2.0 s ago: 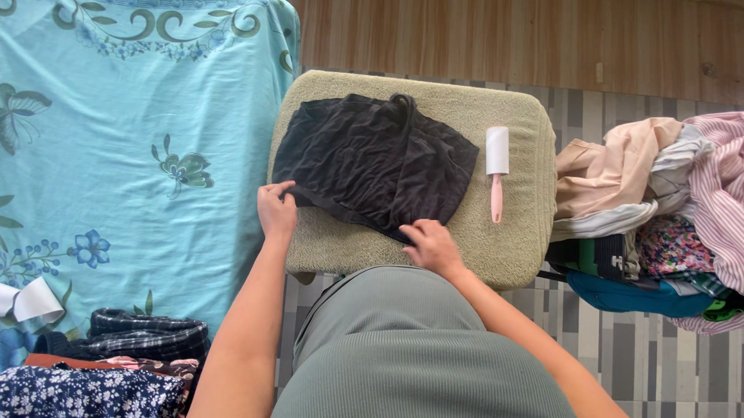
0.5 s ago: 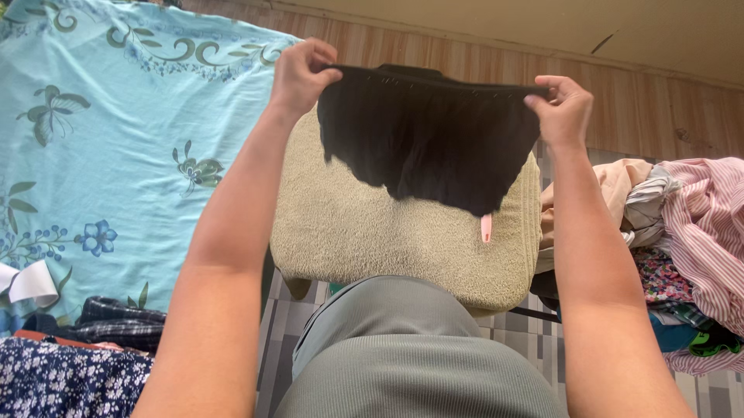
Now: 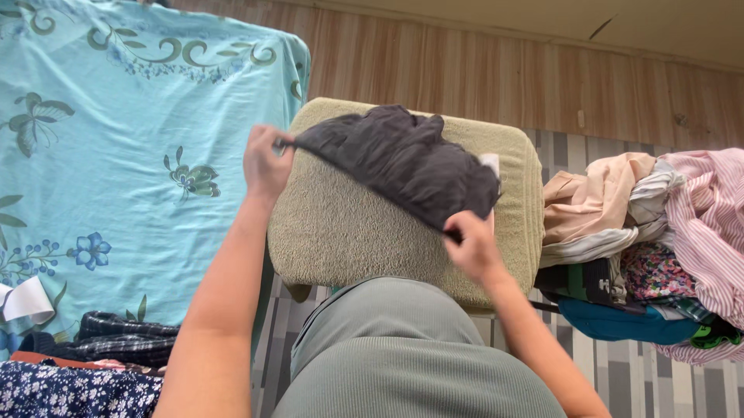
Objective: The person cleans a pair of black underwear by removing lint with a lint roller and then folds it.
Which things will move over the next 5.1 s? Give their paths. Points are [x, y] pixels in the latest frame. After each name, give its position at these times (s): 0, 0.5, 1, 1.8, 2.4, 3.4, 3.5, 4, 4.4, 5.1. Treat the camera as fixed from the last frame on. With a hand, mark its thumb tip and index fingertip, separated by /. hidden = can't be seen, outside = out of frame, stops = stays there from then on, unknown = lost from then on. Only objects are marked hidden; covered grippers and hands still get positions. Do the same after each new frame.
black underwear: [405, 165] [357, 196] [362, 199] [380, 219] [360, 198] [367, 116] [382, 90] [397, 189] [401, 197] [401, 197]
lint roller with pink handle: [492, 168] [492, 168] [492, 168] [492, 168] [492, 168] [492, 168] [492, 168] [492, 168] [497, 187] [446, 214]
left hand: [289, 146]/[288, 141] [297, 234]/[292, 217] [386, 270]/[386, 258] [381, 286]/[380, 280] [311, 223]/[305, 222] [308, 123]/[302, 102] [319, 110]/[319, 91] [359, 245]/[366, 240] [368, 263]/[375, 247] [374, 247]/[359, 213]
right hand: [445, 239]/[450, 228] [383, 291]/[380, 279] [444, 271]/[438, 255] [481, 231]/[473, 227] [361, 135]/[361, 128] [423, 50]/[418, 47] [452, 42]/[449, 41] [458, 229]/[457, 228] [490, 227]/[506, 212] [465, 237]/[468, 240]

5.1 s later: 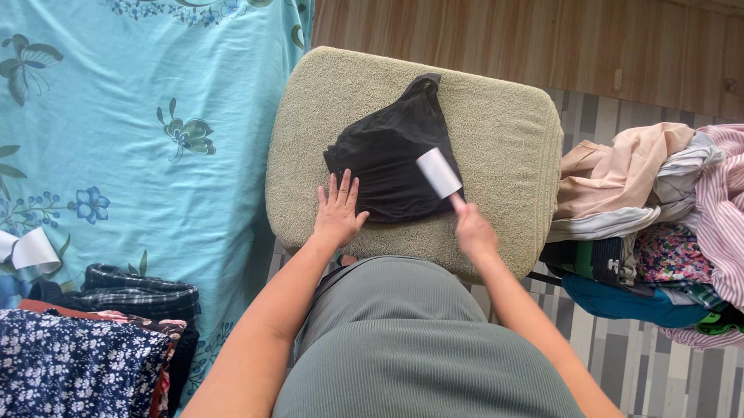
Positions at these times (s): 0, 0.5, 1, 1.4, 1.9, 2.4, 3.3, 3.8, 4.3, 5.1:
black underwear: [394, 159] [394, 159] [394, 159] [394, 159] [394, 163] [393, 160] [423, 160] [425, 166] [437, 210] [379, 203]
lint roller with pink handle: [446, 185] [406, 206] [427, 139] [453, 118] [487, 145] [500, 145] stops
left hand: [367, 214]/[354, 177] [365, 217]/[351, 179] [367, 218]/[351, 179] [366, 217]/[351, 179] [339, 162]/[322, 156] [343, 161]/[325, 158] [430, 180]/[409, 136] [423, 207]/[394, 180] [408, 201]/[374, 173] [348, 206]/[349, 161]
right hand: [463, 209]/[467, 213] [426, 227]/[436, 229] [445, 164]/[451, 169] [466, 143]/[468, 152] [473, 149]/[496, 142] [423, 91]/[422, 78] [430, 151]/[430, 135] [433, 175]/[461, 163] [449, 220]/[445, 202] [411, 185]/[406, 166]

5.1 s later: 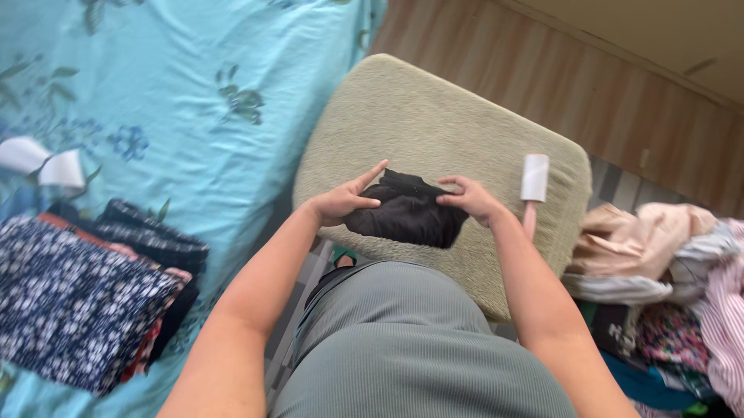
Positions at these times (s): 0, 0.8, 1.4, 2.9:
black underwear: [407, 211] [162, 60] [215, 131] [206, 136]
left hand: [377, 207]/[387, 165] [200, 107]/[176, 105] [229, 161]/[226, 173] [316, 132]/[305, 106]
right hand: [439, 201]/[437, 182] [381, 159]/[383, 151] [395, 165]/[393, 158] [408, 189]/[405, 196]

